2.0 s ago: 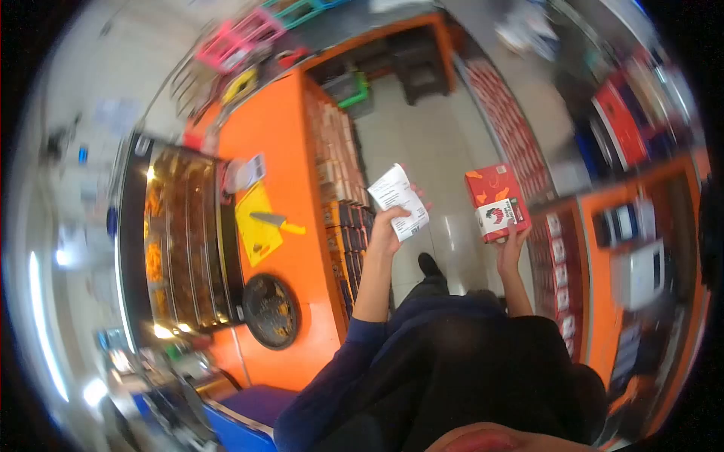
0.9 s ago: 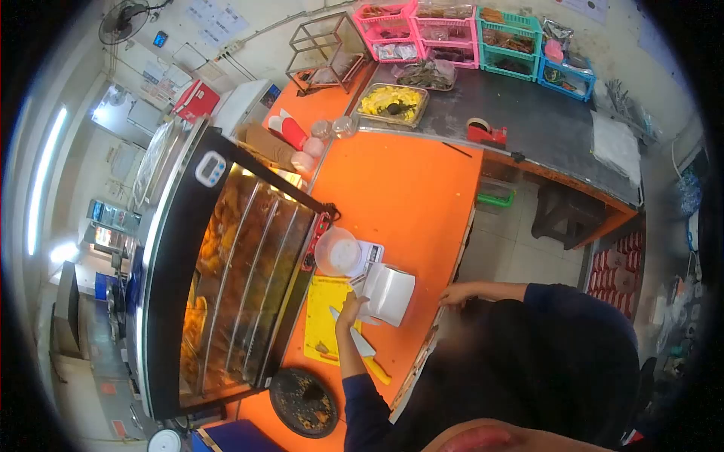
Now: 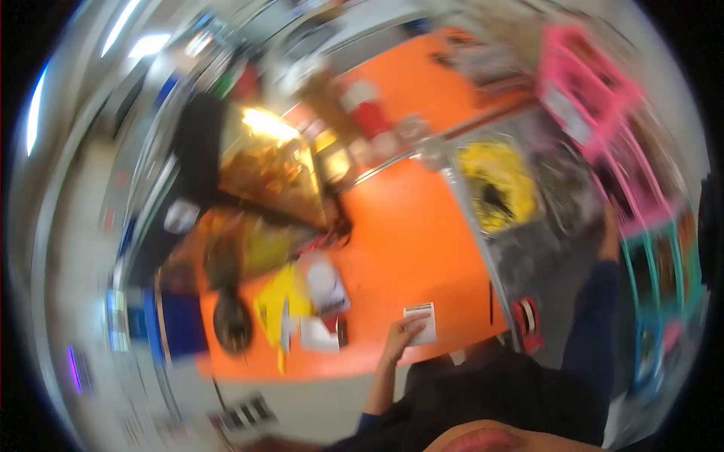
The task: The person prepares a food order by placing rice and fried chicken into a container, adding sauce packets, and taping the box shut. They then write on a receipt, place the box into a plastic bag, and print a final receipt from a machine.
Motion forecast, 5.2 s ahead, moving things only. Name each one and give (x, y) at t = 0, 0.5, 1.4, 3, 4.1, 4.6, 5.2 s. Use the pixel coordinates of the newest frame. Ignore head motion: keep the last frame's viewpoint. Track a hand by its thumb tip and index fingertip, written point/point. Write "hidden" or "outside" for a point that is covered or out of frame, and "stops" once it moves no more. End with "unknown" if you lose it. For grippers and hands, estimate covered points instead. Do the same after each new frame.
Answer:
white paper order receipt: (420, 323) (419, 310) (233, 404) (183, 309) (216, 344) (199, 344) (202, 343)
sliding glass door of food warmer: (195, 262) (195, 262) (195, 262) (205, 261) (239, 238) stops
left hand: (425, 324)/(429, 315) (429, 316)/(423, 303) (244, 403)/(240, 403) (182, 309)/(186, 304) (228, 361)/(219, 345) (203, 345)/(202, 341) (205, 346)/(205, 344)
right hand: (601, 199)/(602, 198) (498, 248)/(474, 230) (227, 412)/(221, 399) (200, 326)/(206, 329) (215, 330)/(228, 314) (200, 356)/(201, 346) (181, 329)/(182, 319)

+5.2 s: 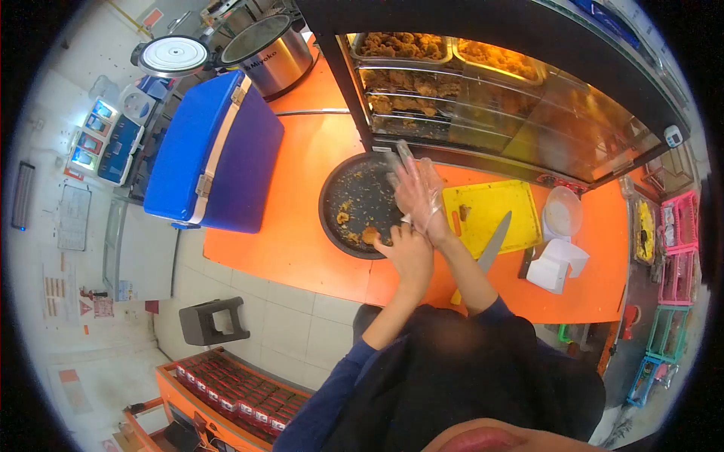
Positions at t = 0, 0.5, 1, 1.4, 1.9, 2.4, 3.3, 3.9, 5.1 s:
white paper order receipt: (407, 221) (381, 282) (317, 310) (306, 302) (271, 270) (263, 258) (259, 254) (390, 160) (413, 178)
piece of fried chicken: hidden hidden (377, 166) (381, 188) (381, 188) (381, 188) (372, 184) (538, 264) (564, 273)
black stone pestle: (405, 216) (405, 216) (399, 215) (395, 215) (376, 177) (378, 169) (390, 180) (397, 186) (397, 186)
left hand: (419, 230)/(415, 227) (384, 280)/(381, 291) (320, 307)/(326, 314) (307, 300)/(312, 308) (272, 272)/(276, 282) (264, 257)/(266, 267) (260, 252)/(263, 263) (394, 164)/(393, 161) (422, 178)/(416, 167)
right hand: (436, 174)/(408, 155) (418, 85)/(424, 85) (378, 166)/(376, 152) (390, 209)/(408, 195) (360, 181)/(384, 169) (358, 158)/(376, 165) (372, 191)/(356, 177) (536, 265)/(546, 258) (573, 314)/(579, 307)

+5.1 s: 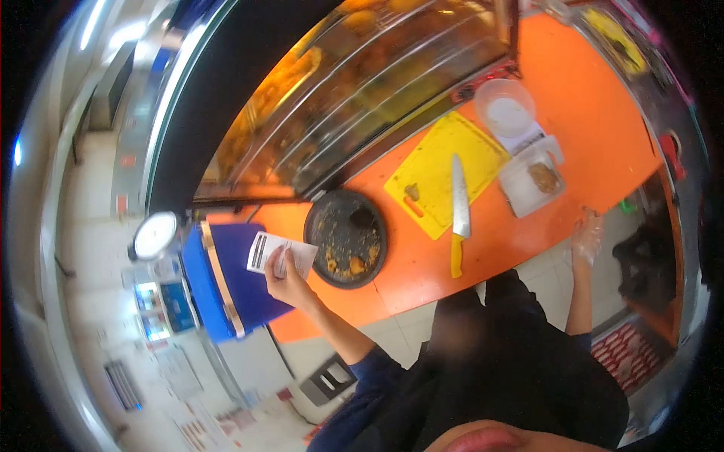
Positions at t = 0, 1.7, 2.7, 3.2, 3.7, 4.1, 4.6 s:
white paper order receipt: (282, 257) (185, 325) hidden hidden hidden (188, 324) (235, 324)
blue cooler lid: (207, 285) (213, 295) hidden hidden (205, 315) (216, 277) (206, 286)
paper-wrapped rice ball: hidden hidden hidden hidden (190, 355) (266, 407) (415, 384)
left hand: (288, 250)/(280, 246) (187, 327)/(190, 325) unknown
right hand: (583, 217)/(587, 204) (230, 367)/(230, 364) unknown

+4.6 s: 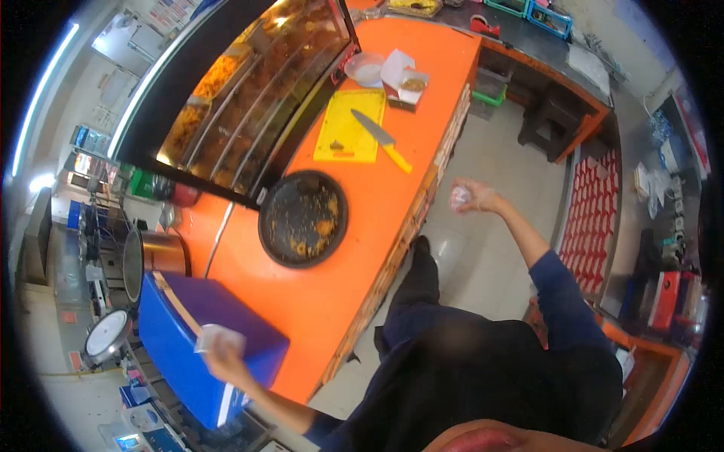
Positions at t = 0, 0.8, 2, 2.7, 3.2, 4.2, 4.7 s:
red and white takeaway box: (404, 81) (403, 77) (430, 28) stops
white paper order receipt: (219, 340) (387, 109) (441, 13) outside outside outside (463, 57)
paper-wrapped rice ball: (462, 198) (400, 94) (435, 36) (435, 36) (435, 36) (435, 36) (446, 21)
left hand: (227, 341)/(217, 333) (399, 92)/(391, 99) outside outside outside outside (454, 5)/(449, 3)
right hand: (459, 203)/(454, 182) (408, 78)/(401, 77) outside outside outside outside outside

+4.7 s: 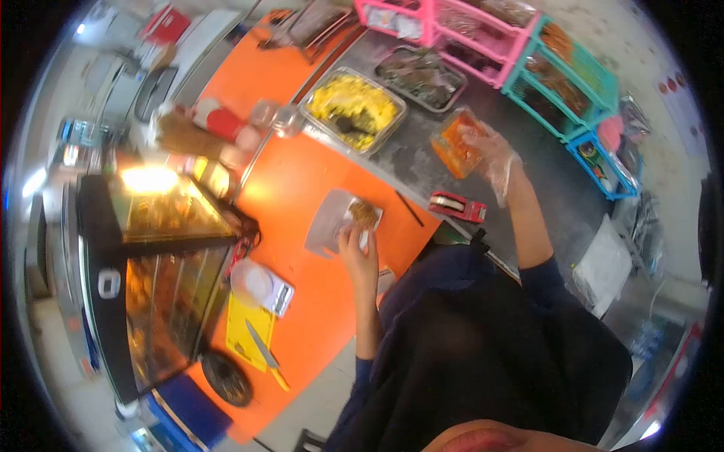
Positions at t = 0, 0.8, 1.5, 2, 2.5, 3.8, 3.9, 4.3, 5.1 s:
clear bag of orange food: (458, 144) (408, 235) (400, 242) (374, 256) (381, 264) (584, 83) (599, 71) stops
left hand: (372, 232)/(365, 222) (382, 227)/(379, 221) (362, 235)/(363, 233) (330, 262)/(323, 255) (346, 276)/(332, 259) (311, 286)/(302, 287) (322, 272)/(310, 272) (478, 127)/(439, 102) (448, 299)/(439, 271)
right hand: (465, 127)/(463, 117) (402, 235)/(400, 226) (395, 234)/(390, 230) (351, 244)/(347, 246) (363, 266)/(367, 261) (601, 75)/(591, 70) (605, 71)/(601, 69) (464, 103)/(481, 85) (533, 109)/(541, 114)

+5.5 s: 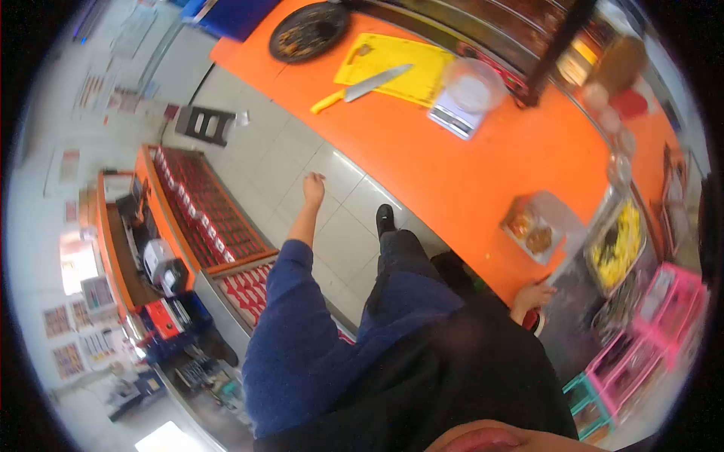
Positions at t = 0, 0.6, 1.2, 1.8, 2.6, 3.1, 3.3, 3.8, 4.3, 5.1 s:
white paper order receipt: (242, 118) (242, 118) (242, 118) (263, 134) (184, 214) (370, 229) (450, 221) (482, 207) stops
black pen: (543, 280) hidden hidden hidden (201, 226) (305, 320) (381, 329) (479, 235) (473, 229) (473, 220)
left hand: (324, 172)/(326, 175) (308, 216)/(309, 219) (263, 142)/(264, 153) (243, 171)/(239, 185) (193, 207)/(187, 227) (375, 226)/(400, 232) (447, 213)/(466, 205) (467, 215)/(481, 190) stops
right hand: (541, 278)/(555, 282) (406, 178)/(412, 171) (256, 121)/(257, 119) (271, 133)/(274, 132) (202, 222)/(198, 222) (294, 333)/(309, 321) (379, 346)/(389, 333) (481, 210)/(479, 215) (481, 208)/(479, 211) (479, 217)/(483, 206)

